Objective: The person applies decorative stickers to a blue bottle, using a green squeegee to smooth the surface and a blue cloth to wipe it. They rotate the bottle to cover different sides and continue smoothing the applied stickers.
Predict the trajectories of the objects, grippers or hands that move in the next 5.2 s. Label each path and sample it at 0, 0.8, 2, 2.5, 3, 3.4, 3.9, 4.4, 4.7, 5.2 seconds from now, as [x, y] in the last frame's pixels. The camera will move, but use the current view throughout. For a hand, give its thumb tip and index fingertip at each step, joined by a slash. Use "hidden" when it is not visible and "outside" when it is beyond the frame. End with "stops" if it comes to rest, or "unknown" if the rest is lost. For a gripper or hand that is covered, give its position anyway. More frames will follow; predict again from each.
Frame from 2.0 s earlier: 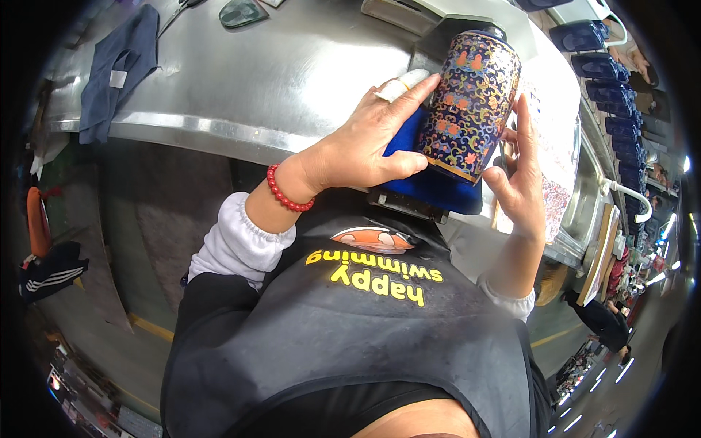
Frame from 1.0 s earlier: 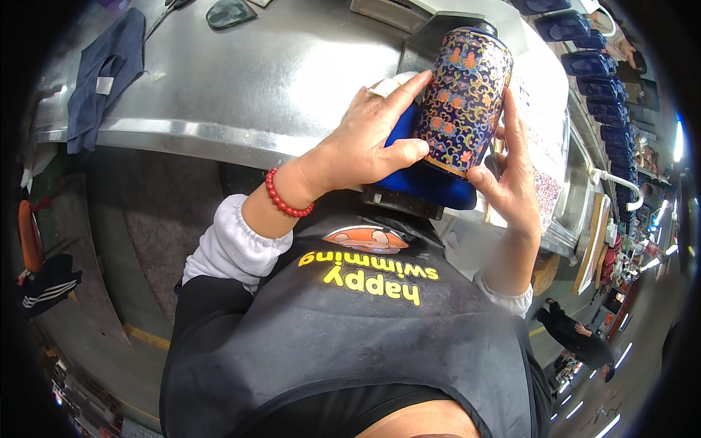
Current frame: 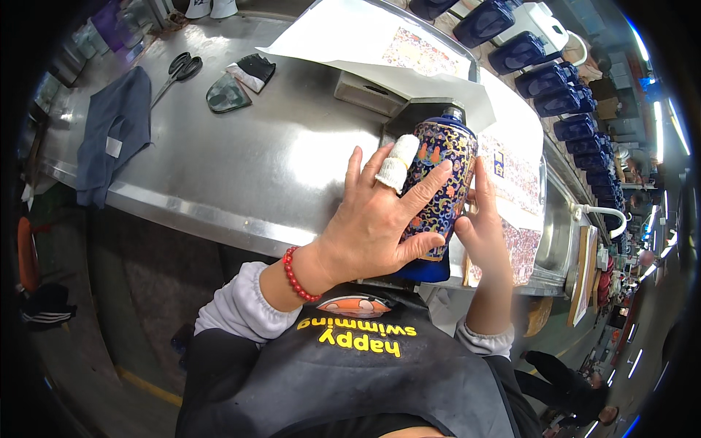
blue bottle with floral decal: [440, 184] [440, 184] [436, 185] [436, 187] [431, 187] [430, 187] [433, 186] [426, 180] [422, 180] [433, 185]
green squeegee: hidden hidden [465, 207] [465, 214] [458, 214] [457, 212] [459, 218] [448, 227] hidden hidden
right hand: [448, 220]/[477, 159] [452, 216]/[472, 157] [446, 225]/[465, 146] [442, 243]/[465, 148] [422, 251]/[464, 148] [422, 249]/[462, 147] [435, 235]/[469, 157] [440, 228]/[447, 200] [470, 222]/[490, 192] [424, 256]/[452, 220]

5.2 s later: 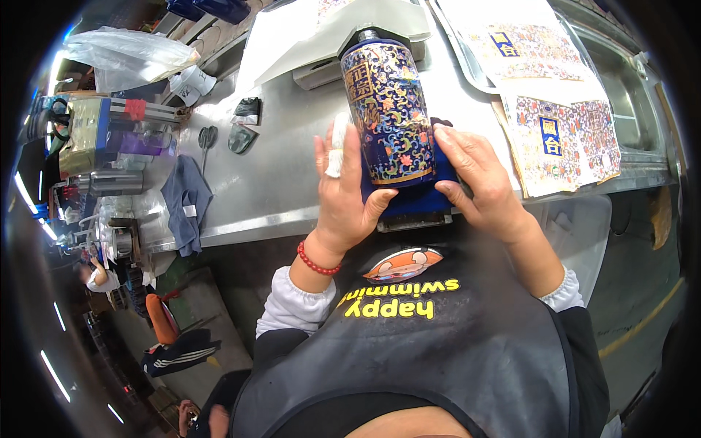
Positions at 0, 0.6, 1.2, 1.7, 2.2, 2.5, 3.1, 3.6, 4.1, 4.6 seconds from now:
blue bottle with floral decal: [388, 109] [386, 109] [385, 108] [386, 108] [387, 107] [386, 108] [387, 94] [395, 98] [391, 108] [390, 109]
left hand: [402, 195]/[357, 127] [385, 182]/[388, 146] [389, 187]/[414, 168] [390, 187]/[412, 163] [427, 208]/[406, 148] [420, 206]/[406, 157] [433, 177]/[417, 135] [420, 171]/[397, 122] [414, 187]/[396, 135] [426, 205]/[385, 135]
right hand: [442, 182]/[440, 130] [428, 179]/[425, 136] [426, 180]/[421, 138] [426, 180]/[421, 138] [426, 180]/[421, 138] [428, 181]/[422, 138] [445, 161]/[437, 122] [447, 171]/[445, 126] [439, 186]/[425, 147] [440, 186]/[424, 148]

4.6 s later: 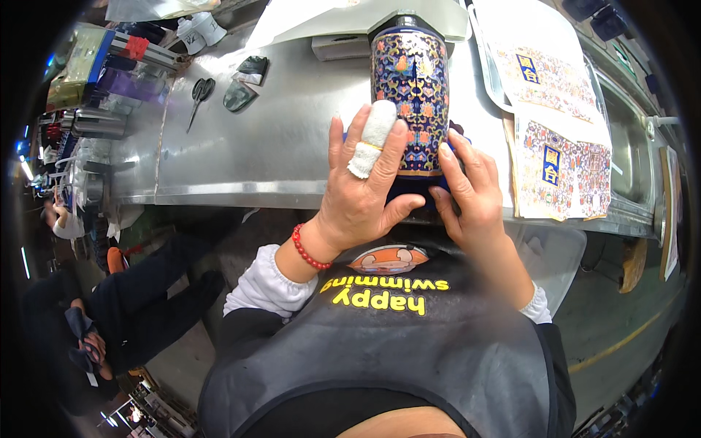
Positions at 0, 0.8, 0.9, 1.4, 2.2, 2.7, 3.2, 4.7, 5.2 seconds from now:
left hand: [425, 202]/[402, 123] [433, 153]/[395, 68] [435, 151]/[396, 64] [442, 138]/[398, 46] [438, 118]/[401, 37] [440, 121]/[403, 41] [432, 128]/[390, 37] [430, 148]/[389, 53] [431, 110]/[406, 39]
right hand: [438, 187]/[436, 146] [430, 146]/[436, 86] [429, 143]/[437, 83] [432, 126]/[437, 65] [428, 121]/[437, 62] [428, 117]/[436, 58] [431, 112]/[433, 54] [429, 98]/[429, 44] [477, 84]/[452, 33]

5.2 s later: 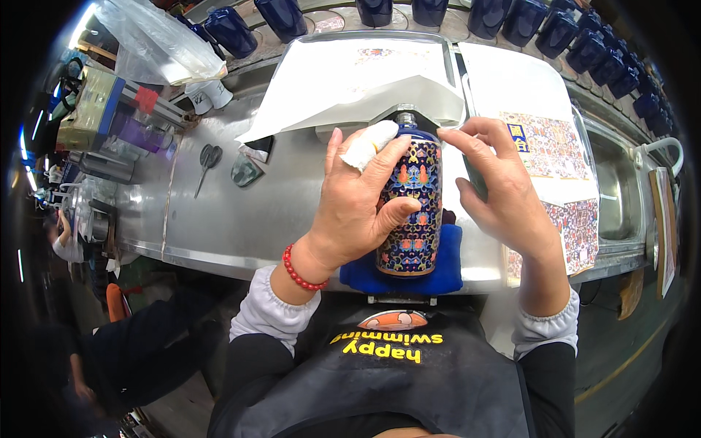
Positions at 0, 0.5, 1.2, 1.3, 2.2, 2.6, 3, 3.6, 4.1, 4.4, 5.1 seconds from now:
green squeegee: hidden [465, 144] [463, 144] [457, 147] hidden hidden hidden [477, 180] [498, 153] [478, 122] [434, 95]
left hand: [426, 218]/[405, 140] [418, 210]/[404, 146] [408, 202]/[390, 142] [404, 201]/[387, 144] [415, 136]/[397, 133] [412, 131]/[397, 130] [408, 135]/[398, 132] [401, 134]/[395, 128] [398, 141]/[407, 133] [422, 267]/[437, 188] [403, 250]/[385, 171]
right hand: [468, 180]/[447, 135] [465, 170]/[427, 136] [462, 168]/[421, 137] [460, 169]/[419, 140] [459, 191]/[445, 139] [458, 193]/[445, 143] [456, 194]/[442, 143] [469, 186]/[466, 144] [489, 134]/[494, 124] [467, 111]/[470, 98] [417, 105]/[407, 84]

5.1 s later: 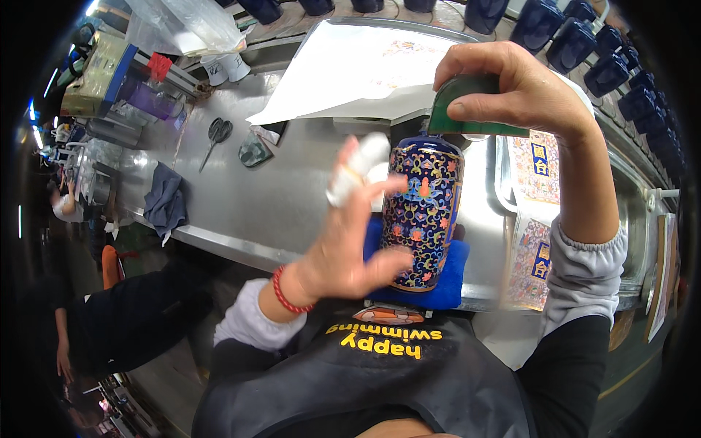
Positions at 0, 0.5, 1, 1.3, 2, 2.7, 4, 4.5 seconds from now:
green squeegee: [469, 107] [469, 115] [465, 114] [458, 108] [450, 112] [487, 136] hidden hidden
left hand: [409, 265]/[404, 180] [404, 173]/[423, 145] [406, 166]/[412, 142] [399, 168]/[401, 144] [408, 173]/[401, 146] [418, 140]/[413, 130] [392, 170]/[404, 147] [403, 180]/[412, 147]
right hand: [450, 115]/[441, 90] [451, 119]/[444, 100] [448, 122]/[440, 98] [438, 124]/[426, 101] [432, 124]/[420, 102] [496, 150]/[479, 120] [464, 188]/[441, 150] [466, 189]/[439, 150]

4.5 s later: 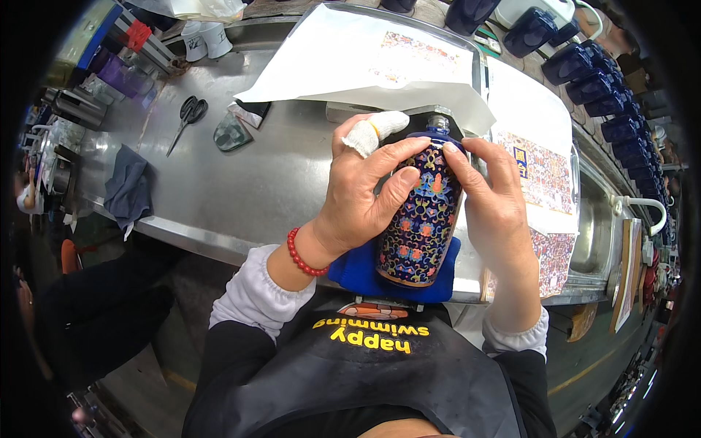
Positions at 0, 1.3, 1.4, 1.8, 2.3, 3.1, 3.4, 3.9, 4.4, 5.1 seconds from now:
green squeegee: hidden hidden hidden hidden hidden hidden hidden hidden [436, 207] [441, 307]
left hand: [413, 175]/[419, 142] [437, 222]/[422, 140] [438, 225]/[422, 141] [444, 235]/[424, 143] [448, 259]/[421, 137] [451, 241]/[418, 144] [457, 257]/[413, 139] [424, 282]/[393, 167] [404, 278]/[384, 193] [406, 271]/[394, 185]
right hand: [465, 187]/[448, 148] [466, 189]/[449, 148] [465, 191]/[449, 148] [467, 191]/[447, 147] [466, 192]/[448, 147] [465, 192]/[448, 147] [466, 192]/[449, 146] [485, 180]/[484, 142] [453, 230]/[446, 220] [454, 306]/[448, 297]

